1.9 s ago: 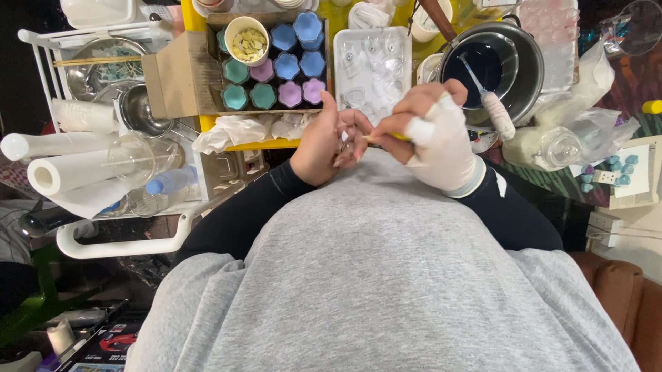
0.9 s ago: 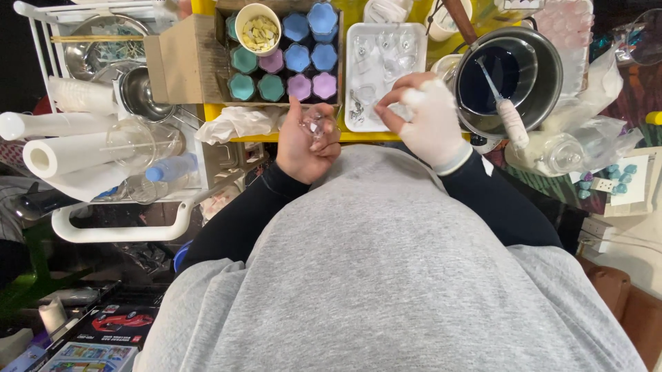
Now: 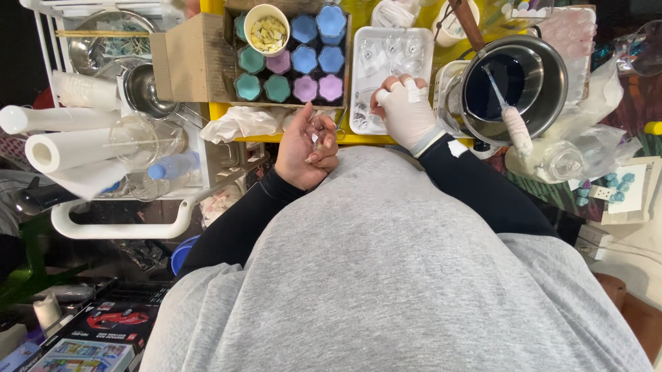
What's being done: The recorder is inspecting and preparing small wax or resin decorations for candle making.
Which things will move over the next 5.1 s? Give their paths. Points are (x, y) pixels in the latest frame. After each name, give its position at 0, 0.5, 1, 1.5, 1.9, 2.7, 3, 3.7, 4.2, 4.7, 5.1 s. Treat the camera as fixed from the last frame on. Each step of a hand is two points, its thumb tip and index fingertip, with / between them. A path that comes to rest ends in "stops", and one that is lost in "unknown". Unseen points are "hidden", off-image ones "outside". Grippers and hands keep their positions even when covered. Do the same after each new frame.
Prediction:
clear plastic tealight cup: (313, 135) (350, 134) (371, 147) (370, 157) (370, 146) (357, 148) (357, 144) (357, 143) (355, 142) (361, 144) (366, 145)
small metal wick tab: hidden (384, 111) (386, 128) (382, 131) (383, 124) (369, 146) (362, 141) hidden hidden hidden hidden
left hand: (307, 103)/(324, 126) (354, 103)/(364, 120) (378, 115)/(391, 132) (377, 122)/(388, 137) (370, 116)/(382, 129) (341, 93)/(368, 125) (339, 99)/(365, 125) stops
right hand: (376, 114)/(376, 110) (390, 110)/(401, 106) (399, 133)/(398, 132) (383, 137)/(393, 129) (388, 132)/(399, 121) (376, 147)/(385, 144) (370, 150)/(372, 140) (369, 154)/(370, 143) (365, 148)/(374, 145) (358, 147)/(372, 147) (358, 146)/(371, 144)

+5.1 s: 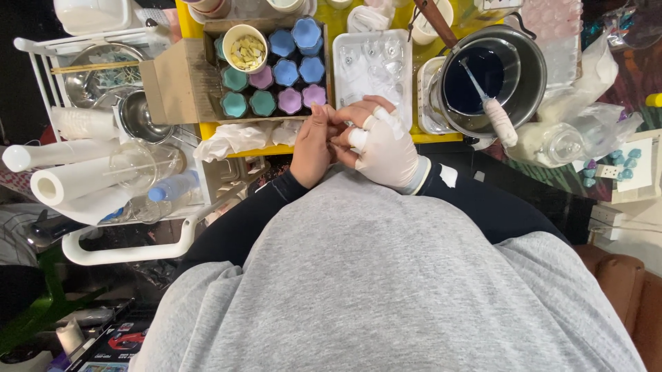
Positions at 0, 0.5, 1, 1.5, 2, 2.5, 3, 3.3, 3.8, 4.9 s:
clear plastic tealight cup: (345, 147) (351, 148) (369, 91) hidden hidden hidden hidden hidden hidden hidden
clear plastic tealight cup: hidden hidden hidden hidden hidden (326, 120) (282, 161) (269, 166) (274, 158) (352, 155)
left hand: (314, 105)/(342, 125) (330, 104)/(363, 123) (268, 102)/(305, 116) (273, 121)/(303, 130) (291, 113)/(317, 126) (296, 105)/(336, 110) (266, 136)/(284, 144) (254, 140)/(274, 149) (260, 132)/(275, 142) (356, 122)/(366, 134)
right hand: (336, 148)/(348, 145) (350, 161)/(358, 128) (360, 98)/(363, 74) (347, 87)/(361, 58) (373, 85)/(380, 75) (342, 127)/(347, 123) (261, 56)/(265, 48) (265, 45)/(261, 37) (259, 44)/(265, 35) (363, 133)/(378, 119)

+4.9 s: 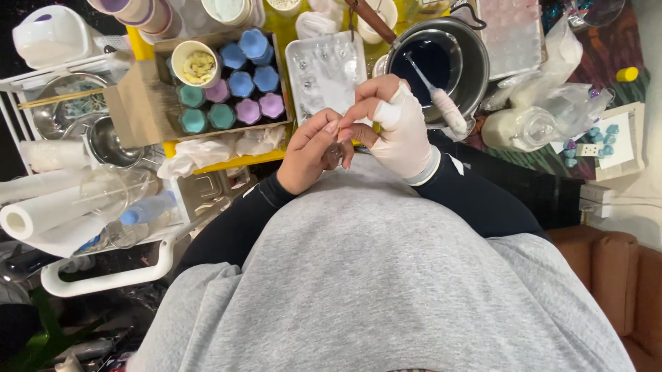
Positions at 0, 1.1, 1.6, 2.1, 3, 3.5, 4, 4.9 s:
clear plastic tealight cup: (332, 155) (348, 137) (342, 116) (344, 125) (345, 123) (339, 127) (333, 121) (331, 117)
bunch of yellow wick stickers: (337, 130) hidden (338, 131) (344, 136) (344, 144) (339, 138) (334, 138) (334, 133)
left hand: (332, 123)/(343, 133) (332, 104)/(357, 118) (314, 92)/(351, 101) (321, 98)/(356, 108) (322, 100)/(356, 109) (313, 98)/(347, 106) (308, 97)/(342, 105) (306, 93)/(339, 102)
right hand: (338, 133)/(351, 118) (369, 115)/(377, 110) (362, 143)/(362, 146) (361, 147)/(355, 145) (368, 136)/(380, 137) (359, 162)/(361, 166) (366, 136)/(374, 143) (360, 139)/(366, 147)

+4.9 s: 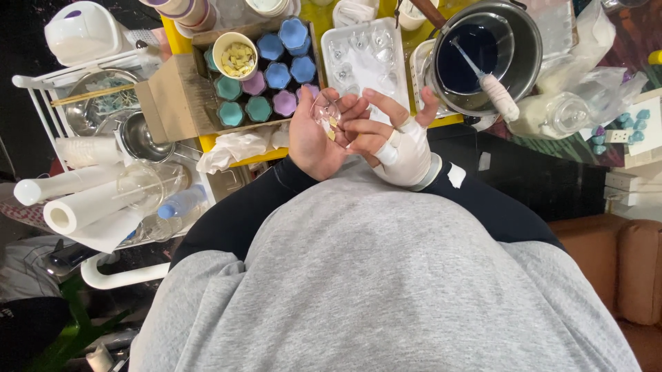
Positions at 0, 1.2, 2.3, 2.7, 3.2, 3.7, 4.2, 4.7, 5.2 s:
clear plastic tealight cup: (326, 112) (340, 138) (341, 132) (340, 131) (341, 132) (341, 132) (340, 133) (334, 127) (333, 114)
left hand: (300, 87)/(333, 97) (306, 87)/(349, 117) (306, 93)/(350, 114) (313, 91)/(353, 118) (313, 92)/(350, 117) (314, 93)/(352, 119) (316, 92)/(349, 119) (306, 89)/(347, 114) (309, 92)/(357, 96)
right hand: (354, 135)/(359, 144) (349, 129)/(357, 123) (355, 131)/(360, 129) (350, 131)/(356, 130) (351, 130)/(356, 129) (352, 133)/(353, 129) (348, 131)/(352, 130) (353, 130)/(358, 126) (338, 140)/(339, 134)

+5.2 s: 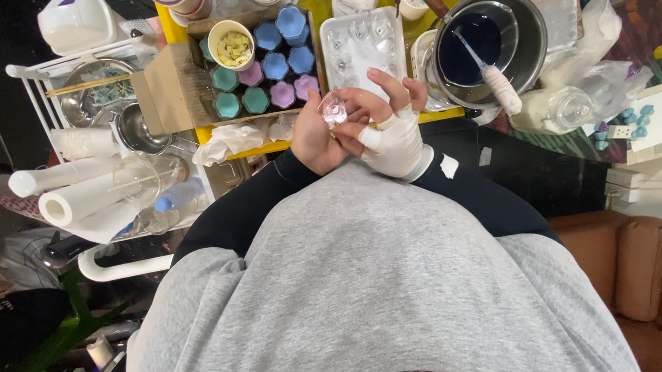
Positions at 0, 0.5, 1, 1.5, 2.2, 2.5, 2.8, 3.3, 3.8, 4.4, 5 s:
clear plastic tealight cup: (333, 110) (327, 107) (288, 134) (290, 134) (341, 144) (340, 145) (341, 140) (338, 136) stops
small metal wick tab: hidden hidden hidden (340, 96) (353, 124) (350, 121) (345, 119) (342, 116) (349, 118) (334, 133) (333, 131)
bunch of yellow wick stickers: (332, 126) (327, 128) (288, 143) (289, 144) hidden hidden hidden hidden hidden hidden hidden
left hand: (309, 86)/(357, 91) (301, 88)/(336, 96) (266, 111)/(289, 118) (269, 109)/(292, 120) (347, 111)/(361, 126) (343, 111)/(355, 126) (338, 107)/(350, 125) (337, 106)/(345, 124) (322, 92)/(345, 116) (306, 94)/(346, 117) (306, 93)/(345, 115)
right hand: (338, 136)/(339, 130) (352, 131)/(353, 123) (350, 116)/(344, 102) (347, 102)/(348, 97) (356, 128)/(359, 124) (353, 125)/(357, 117) (350, 124)/(352, 117) (346, 121)/(351, 114) (354, 124)/(360, 119) (341, 144)/(347, 137) (341, 140)/(349, 137)

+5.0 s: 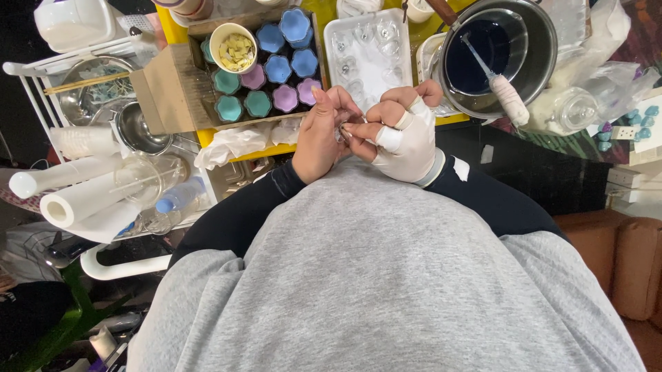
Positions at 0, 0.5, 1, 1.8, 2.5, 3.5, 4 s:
left hand: (314, 91)/(352, 114) (316, 92)/(352, 116) (316, 92)/(351, 116) (318, 91)/(347, 118) (311, 73)/(372, 114) (292, 97)/(305, 143) (298, 91)/(308, 136)
right hand: (349, 138)/(358, 136) (349, 138)/(357, 134) (346, 137)/(352, 131) (342, 138)/(349, 132) (351, 155)/(349, 113) (370, 72)/(369, 48) (396, 76)/(393, 50)

